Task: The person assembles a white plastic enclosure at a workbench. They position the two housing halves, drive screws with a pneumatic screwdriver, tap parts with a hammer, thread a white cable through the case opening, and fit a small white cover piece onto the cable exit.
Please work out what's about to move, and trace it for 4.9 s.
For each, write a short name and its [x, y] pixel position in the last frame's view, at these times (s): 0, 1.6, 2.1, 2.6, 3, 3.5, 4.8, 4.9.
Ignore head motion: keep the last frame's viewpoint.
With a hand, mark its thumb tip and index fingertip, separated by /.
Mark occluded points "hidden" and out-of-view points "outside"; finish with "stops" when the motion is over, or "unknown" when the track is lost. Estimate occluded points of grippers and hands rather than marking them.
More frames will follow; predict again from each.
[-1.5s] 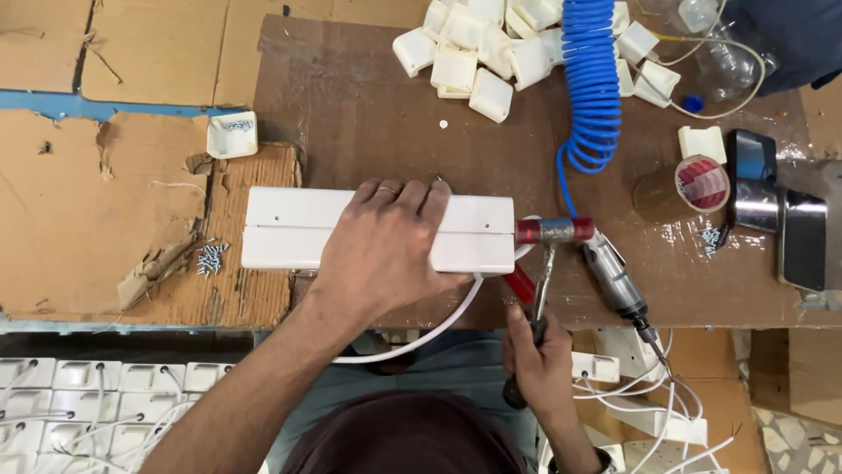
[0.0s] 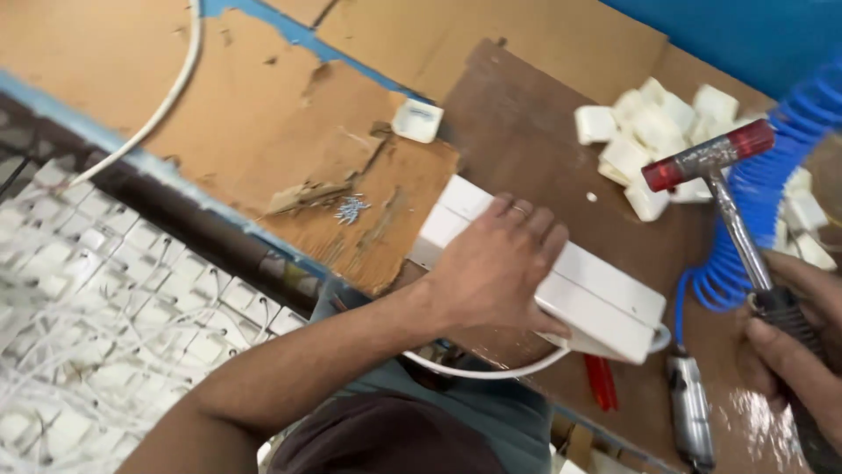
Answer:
white enclosure with cable: [537, 270] [523, 240] [534, 247] stops
red-tipped hammer: [756, 270] [635, 290] stops
silver pneumatic screwdriver: [691, 415] [681, 359] [692, 374] [708, 395] [727, 419] [789, 439] [789, 396] [784, 392]
left hand: [565, 331]/[547, 236] [559, 313]/[538, 208] [407, 238]/[402, 226] [349, 219]/[340, 215] [352, 226]/[337, 223] [495, 372]/[496, 362] [544, 369]/[556, 360] [545, 369]/[558, 360]
right hand: [756, 325]/[769, 263] [659, 359]/[704, 343] unknown

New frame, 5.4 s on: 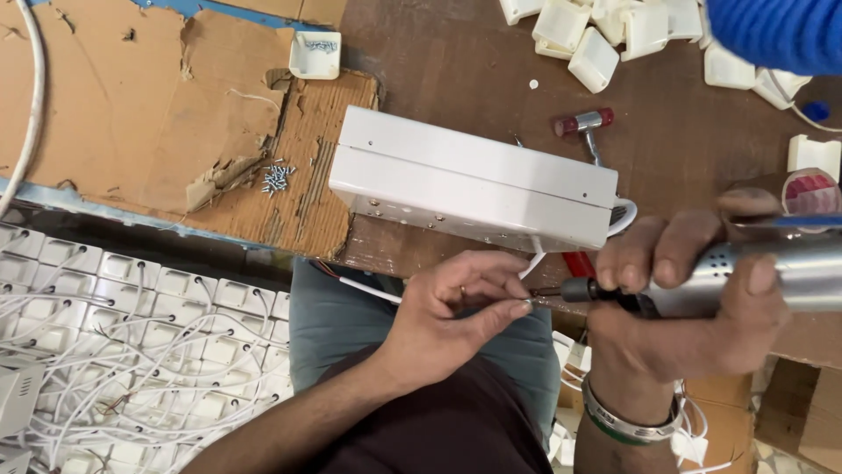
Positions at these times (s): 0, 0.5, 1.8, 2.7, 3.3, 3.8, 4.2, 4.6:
silver pneumatic screwdriver: [730, 279] [729, 282] [769, 136] [762, 136] [762, 133] [762, 142] [747, 162] [750, 150]
left hand: [519, 310]/[523, 262] [510, 307]/[513, 260] [583, 213]/[590, 114] [581, 217]/[581, 116] [579, 221]/[579, 119] [579, 252]/[559, 175] [579, 251]/[557, 170] [577, 248]/[558, 167]
right hand: [758, 261]/[721, 226] [778, 282]/[732, 217] [726, 119]/[731, 73] [657, 140]/[693, 86] [648, 140]/[673, 99] [647, 142]/[681, 89] [646, 162]/[672, 122] [642, 153]/[675, 101]

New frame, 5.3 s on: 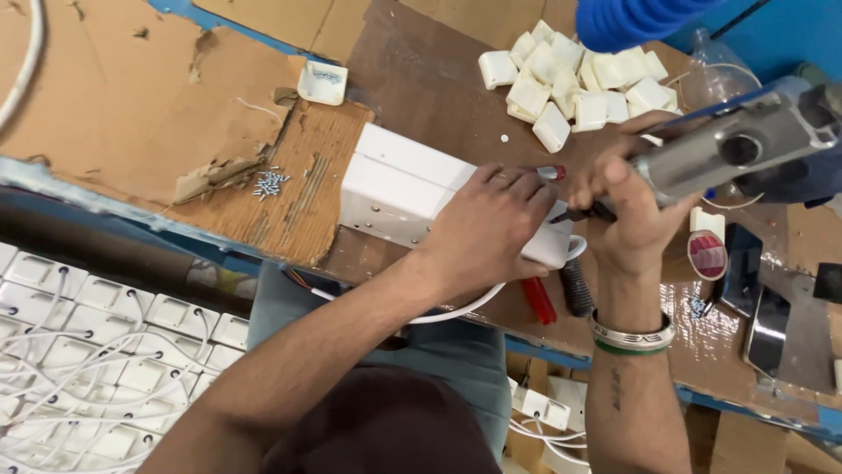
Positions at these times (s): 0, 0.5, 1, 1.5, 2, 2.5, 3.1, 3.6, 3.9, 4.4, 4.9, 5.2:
white enclosure with cable: [455, 198] [431, 216] [431, 216] [431, 216] [431, 216] [431, 216] [431, 216] [422, 215] [424, 217] [427, 221] [422, 219] [419, 218]
silver pneumatic screwdriver: [704, 158] [658, 262] [617, 287] [520, 282] [448, 237] [445, 223] [448, 190] [402, 81] [398, 79] [381, 84] [376, 83] [400, 92]
small silver screw: hidden hidden hidden hidden [336, 291] [331, 290] [310, 250] [306, 176] [300, 173] [289, 182] [301, 182] [310, 182]
left hand: [537, 274]/[540, 199] [217, 217]/[208, 197] [246, 214]/[235, 208] [271, 275]/[271, 271] [325, 306]/[328, 282] [329, 305]/[324, 274] [318, 258]/[299, 211] [333, 200]/[277, 131] [335, 200]/[276, 127] [345, 191]/[314, 157] [332, 186]/[312, 181] [331, 183]/[312, 177]
right hand: [612, 163]/[635, 134] [679, 244]/[675, 240] [635, 262]/[628, 266] [533, 266]/[524, 234] [449, 205]/[452, 171] [438, 207]/[444, 157] [440, 162]/[441, 142] [345, 64]/[379, 23] [343, 66]/[374, 27] [326, 83]/[352, 31] [326, 93]/[353, 41] [364, 100]/[378, 122]

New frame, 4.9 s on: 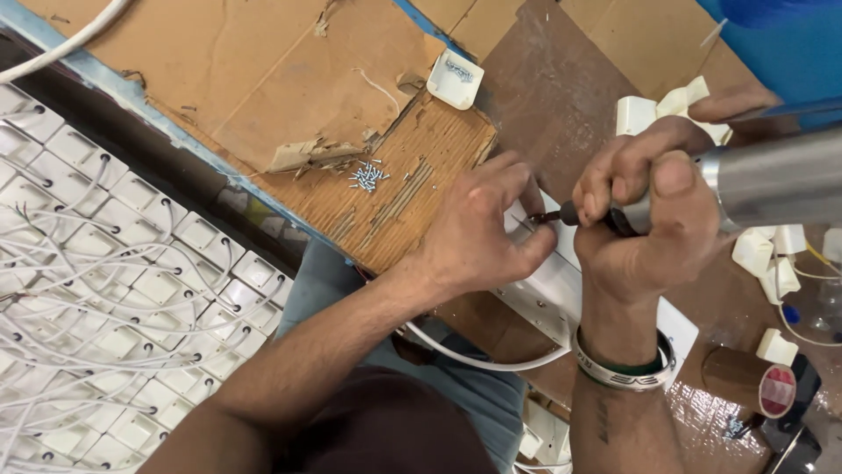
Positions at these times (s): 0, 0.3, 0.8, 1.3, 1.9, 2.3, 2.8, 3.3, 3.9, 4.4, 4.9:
white enclosure with cable: [579, 279] [575, 276] [573, 278] [573, 276] [573, 276] [572, 275] [571, 273] [570, 276] [610, 311] [614, 315] [616, 320]
silver pneumatic screwdriver: [730, 187] [721, 193] [715, 197] [715, 185] [714, 189] [712, 187] [706, 184] [713, 184] [805, 376] [685, 420] [687, 424]
small silver screw: [530, 220] [528, 218] [526, 219] [527, 217] [528, 217] [530, 216] [528, 213] [529, 214] [544, 233] [553, 241] [568, 245]
left hand: [543, 228]/[526, 216] [543, 225]/[528, 212] [543, 223]/[531, 203] [541, 223]/[529, 205] [542, 220]/[531, 202] [543, 220]/[531, 201] [542, 220]/[532, 198] [542, 217]/[533, 196] [556, 244]/[551, 190] [547, 217]/[565, 204] [562, 214]/[574, 206]
right hand: [666, 171]/[705, 120] [676, 184]/[647, 197] [651, 175]/[683, 131] [650, 171]/[658, 121] [635, 174]/[657, 128] [648, 169]/[676, 116] [647, 173]/[661, 135] [646, 168]/[669, 133] [835, 367]/[822, 361] [663, 420]/[691, 438] [692, 405]/[753, 396]

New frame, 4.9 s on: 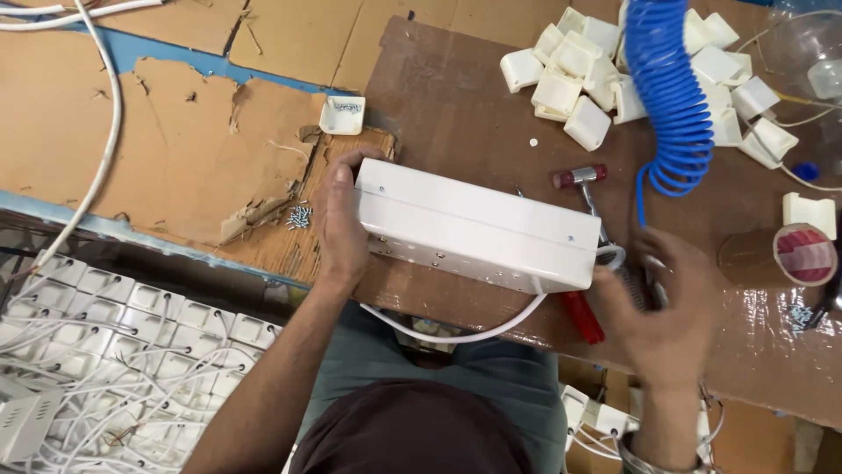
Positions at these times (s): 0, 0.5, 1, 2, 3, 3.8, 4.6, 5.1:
white enclosure with cable: [474, 226] [479, 221] [458, 235] [451, 325] [446, 156] [428, 112] stops
small white square cover: [587, 124] [587, 124] [587, 124] [587, 124] [587, 124] [574, 112] [458, 309] [396, 277]
small silver screw: [570, 238] [578, 227] [549, 261] hidden hidden hidden hidden hidden
small silver screw: [382, 188] [389, 170] [375, 189] hidden hidden hidden hidden hidden
left hand: [340, 168]/[376, 157] [344, 156]/[376, 147] [332, 173]/[370, 160] [351, 264]/[351, 250] [430, 303]/[419, 266] [415, 317]/[413, 303] [418, 315]/[415, 291] [315, 208]/[307, 210]
right hand: [601, 269]/[653, 231] [549, 296]/[584, 243] [548, 344]/[573, 291] [574, 328]/[523, 326] [430, 254]/[493, 221] [563, 126]/[592, 104] [443, 327]/[475, 282] [385, 301]/[411, 249]

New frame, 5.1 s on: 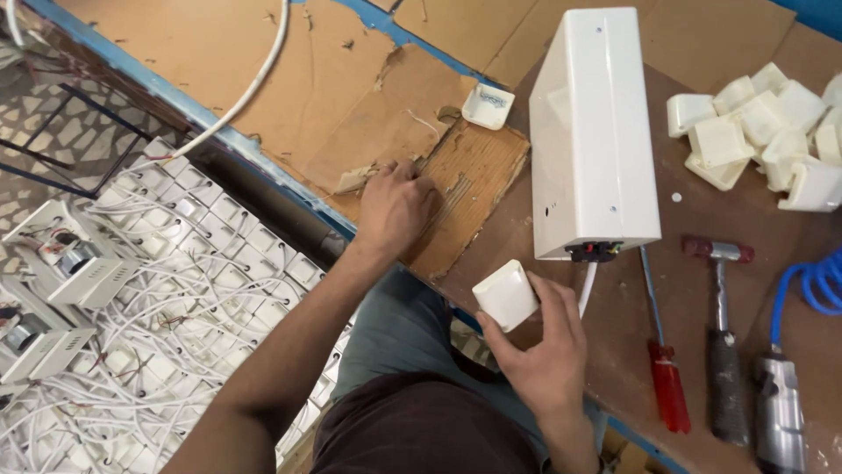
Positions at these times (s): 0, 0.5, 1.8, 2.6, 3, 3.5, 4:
left hand: [433, 195]/[424, 194] [481, 262]/[481, 259] [476, 231]/[473, 227] [515, 323]/[520, 311] [510, 327]/[518, 312] [511, 318]/[520, 296] [512, 326]/[530, 293]
right hand: [484, 313]/[529, 272] [473, 315]/[513, 271] [497, 319]/[543, 279] [496, 314]/[534, 268] [494, 316]/[533, 269] [499, 316]/[535, 265] [500, 321]/[533, 267]

